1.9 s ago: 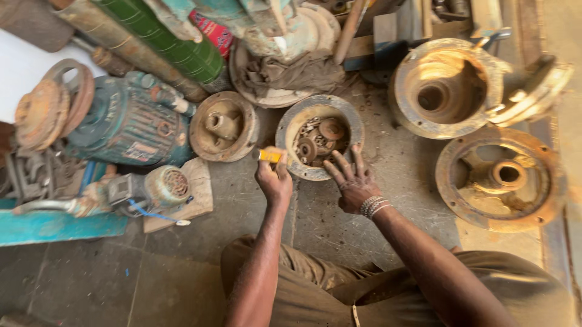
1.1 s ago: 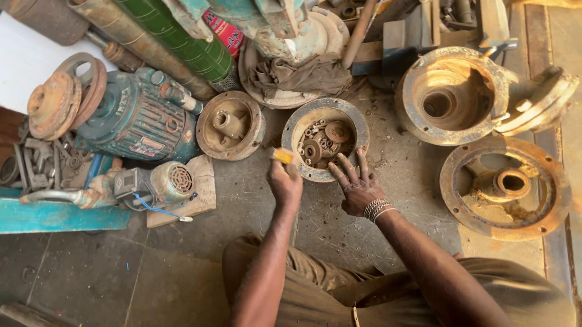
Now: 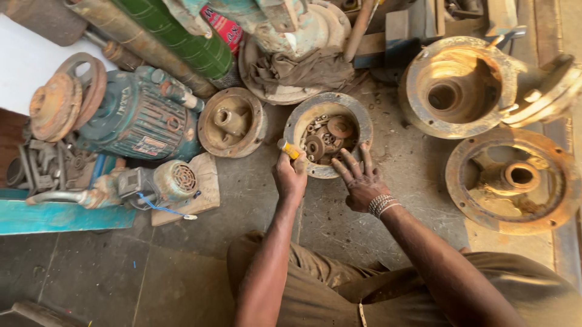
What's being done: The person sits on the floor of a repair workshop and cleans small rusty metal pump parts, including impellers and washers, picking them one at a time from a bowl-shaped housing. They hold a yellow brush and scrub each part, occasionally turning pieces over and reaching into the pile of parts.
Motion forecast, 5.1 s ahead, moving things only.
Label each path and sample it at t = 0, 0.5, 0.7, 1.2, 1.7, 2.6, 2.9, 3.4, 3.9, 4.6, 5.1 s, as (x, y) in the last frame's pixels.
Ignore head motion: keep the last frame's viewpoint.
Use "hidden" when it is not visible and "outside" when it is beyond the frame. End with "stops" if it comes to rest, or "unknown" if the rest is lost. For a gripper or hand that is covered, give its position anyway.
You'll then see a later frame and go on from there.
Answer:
small yellow scrubbing tool: (290, 150) (285, 149) (286, 155) (287, 152) (289, 158) (287, 159) (291, 157) (291, 158) (290, 161) (285, 163) (283, 158)

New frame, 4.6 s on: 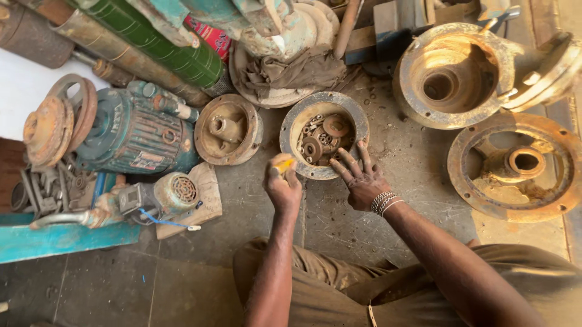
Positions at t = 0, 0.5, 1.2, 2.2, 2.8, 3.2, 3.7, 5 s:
small yellow scrubbing tool: (283, 166) (280, 161) (280, 155) (278, 160) (277, 166) (280, 166) stops

